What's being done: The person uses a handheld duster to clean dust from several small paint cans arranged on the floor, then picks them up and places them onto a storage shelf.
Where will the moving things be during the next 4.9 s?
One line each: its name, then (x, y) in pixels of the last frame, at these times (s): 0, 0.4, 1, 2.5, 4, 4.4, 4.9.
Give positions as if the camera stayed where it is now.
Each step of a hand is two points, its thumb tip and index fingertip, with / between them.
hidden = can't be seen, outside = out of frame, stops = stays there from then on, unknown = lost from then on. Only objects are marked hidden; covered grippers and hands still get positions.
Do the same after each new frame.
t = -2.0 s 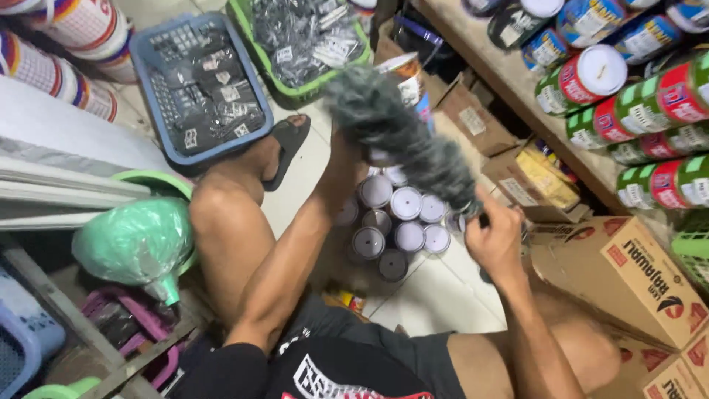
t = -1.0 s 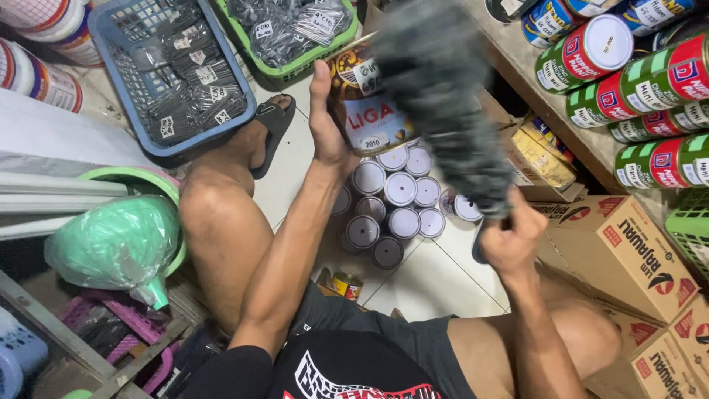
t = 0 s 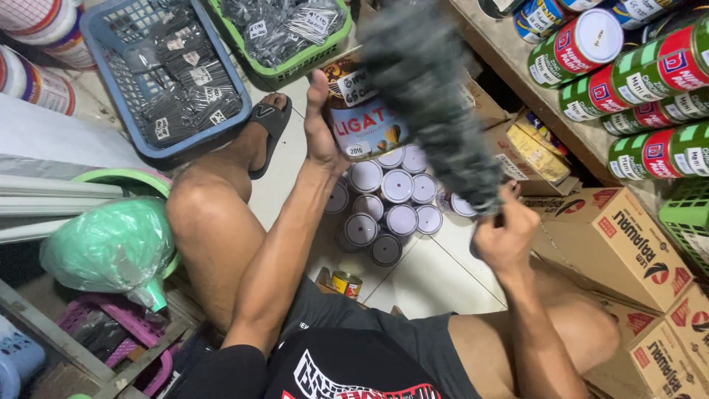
gray fluffy duster: (439, 115) (415, 129) (408, 162) (411, 172) (421, 166) (434, 157) (445, 156)
blue and brown Ligatex paint can: (366, 106) (354, 113) (351, 134) (376, 159) (374, 148) (378, 142) (382, 142)
left hand: (315, 76)/(360, 55) (307, 69)/(352, 52) (328, 112)/(351, 115) (356, 139)/(369, 132) (348, 134)/(370, 121) (357, 127)/(355, 108) (370, 127)/(365, 114)
right hand: (487, 199)/(480, 201) (474, 205)/(465, 206) (441, 232)/(435, 221) (440, 241)/(440, 249) (435, 239)/(439, 248) (444, 235)/(447, 238) (457, 230)/(459, 235)

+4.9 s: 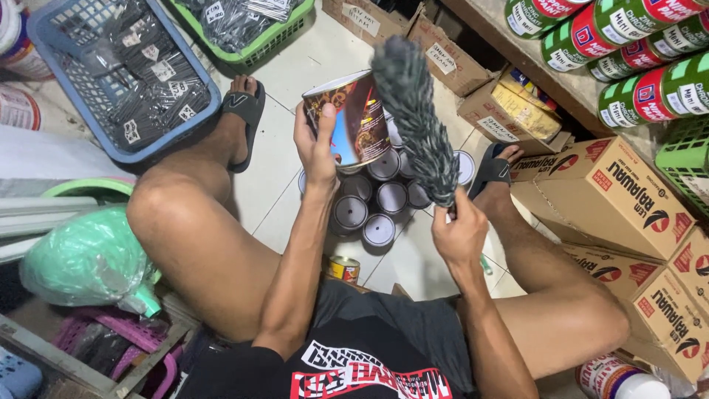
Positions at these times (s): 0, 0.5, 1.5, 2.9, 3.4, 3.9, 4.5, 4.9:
gray fluffy duster: (421, 127) (420, 130) (425, 138) (410, 134) (404, 155) (404, 142) (387, 145) (400, 136)
blue and brown Ligatex paint can: (349, 121) (351, 120) (343, 115) (348, 123) (346, 132) (335, 135) (340, 141) (348, 139)
left hand: (333, 106)/(327, 93) (320, 104)/(334, 102) (292, 112)/(337, 92) (313, 116)/(344, 101) (311, 123)/(342, 116) (299, 124)/(330, 116) (307, 126)/(341, 120) (311, 122)/(350, 116)
right hand: (443, 203)/(445, 208) (437, 213)/(439, 220) (448, 215)/(454, 230) (433, 214)/(435, 222) (429, 219)/(431, 224) (429, 213)/(424, 219) (420, 215)/(416, 223) (429, 211)/(423, 215)

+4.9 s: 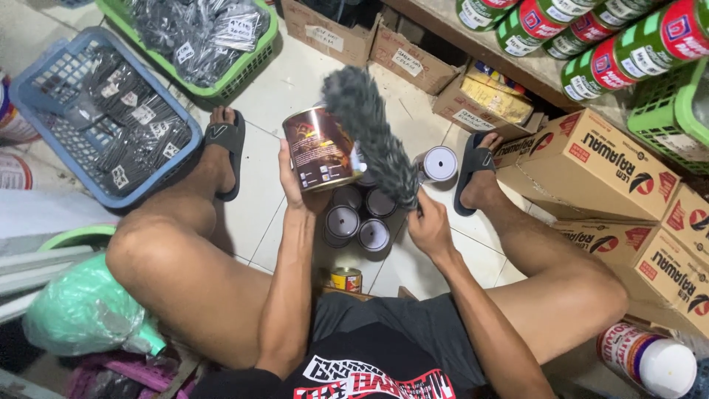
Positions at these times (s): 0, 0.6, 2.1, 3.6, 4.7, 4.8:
gray fluffy duster: (374, 139) (400, 137) (377, 149) (385, 150) (387, 132) (401, 132)
blue and brown Ligatex paint can: (323, 147) (339, 154) (338, 152) (338, 147) (332, 145) (333, 138)
left hand: (285, 136)/(323, 126) (305, 134)/(332, 131) (313, 139)/(334, 139) (315, 139)/(338, 132) (331, 145)/(317, 116) (356, 159)/(307, 106)
right hand: (414, 206)/(408, 211) (423, 200)/(424, 210) (416, 203)/(421, 211) (420, 212)/(428, 216) (417, 196)/(419, 198) (431, 195)/(432, 193)

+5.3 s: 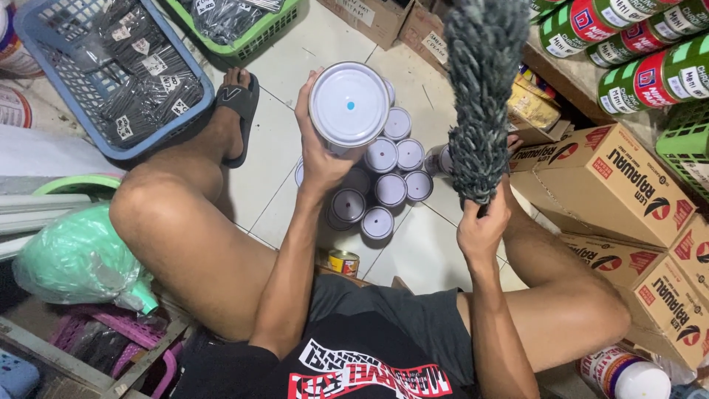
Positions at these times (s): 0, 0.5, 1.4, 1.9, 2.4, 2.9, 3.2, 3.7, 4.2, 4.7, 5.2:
gray fluffy duster: (482, 102) (384, 150) (368, 157) (391, 137) (399, 137) (386, 145) (378, 153) (399, 135) (391, 148) (409, 139) (405, 135)
blue and brown Ligatex paint can: (349, 111) (353, 111) (355, 111) (351, 108) (358, 110) (347, 117) (350, 113) (348, 119) (350, 127) (350, 125) (363, 113)
left hand: (372, 140)/(309, 80) (367, 138)/(316, 81) (362, 135)/(325, 90) (363, 131)/(316, 80) (370, 137)/(327, 81) (363, 144)/(317, 88) (368, 145)/(316, 94) (366, 145)/(317, 97) (368, 152)/(320, 106) (366, 151)/(319, 104) (383, 138)/(333, 81)
right hand: (478, 195)/(478, 177) (434, 221)/(427, 217) (418, 226)/(416, 204) (431, 211)/(420, 199) (434, 206)/(427, 208) (430, 207)/(428, 223) (419, 216)/(423, 192) (436, 206)/(434, 216) (431, 217)/(427, 225) (446, 208)/(455, 178) (442, 204)/(438, 193)

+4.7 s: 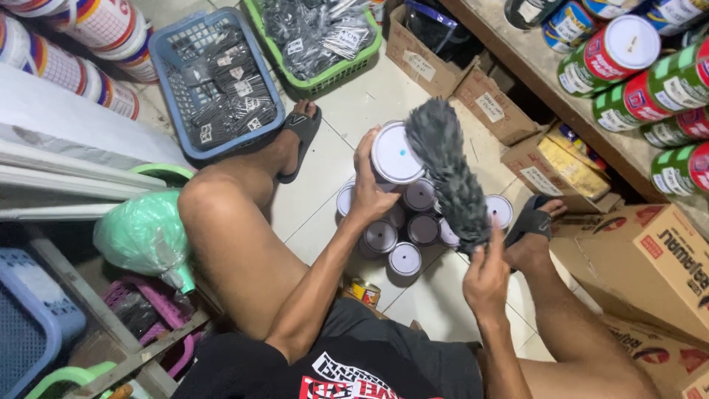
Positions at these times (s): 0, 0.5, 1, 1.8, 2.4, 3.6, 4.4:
gray fluffy duster: (452, 175) (445, 173) (587, 163) (479, 173) (415, 193) (485, 165) (415, 221)
blue and brown Ligatex paint can: (399, 156) (413, 147) (423, 140) (417, 139) (431, 143) (428, 146) (422, 170)
left hand: (409, 182)/(375, 134) (427, 173)/(392, 115) (437, 165)/(393, 109) (432, 164)/(385, 110) (399, 150)/(406, 118) (434, 170)/(400, 118) (406, 160)/(415, 134)
right hand: (478, 249)/(491, 222) (474, 246)/(472, 234) (563, 250)/(558, 250) (491, 258)/(483, 256) (456, 262)/(454, 242) (498, 249)/(492, 246) (480, 206)/(481, 185)

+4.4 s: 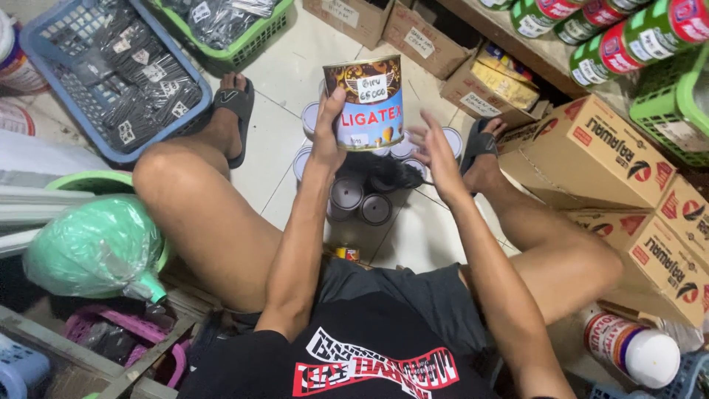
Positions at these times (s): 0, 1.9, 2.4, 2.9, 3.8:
gray fluffy duster: (382, 173) (382, 173) (382, 173) (382, 173) (364, 165)
blue and brown Ligatex paint can: (367, 104) outside outside hidden hidden
left hand: (349, 97)/(351, 69) outside outside outside (328, 137)/(320, 127)
right hand: (430, 130)/(426, 112) outside outside outside (389, 183)/(388, 155)

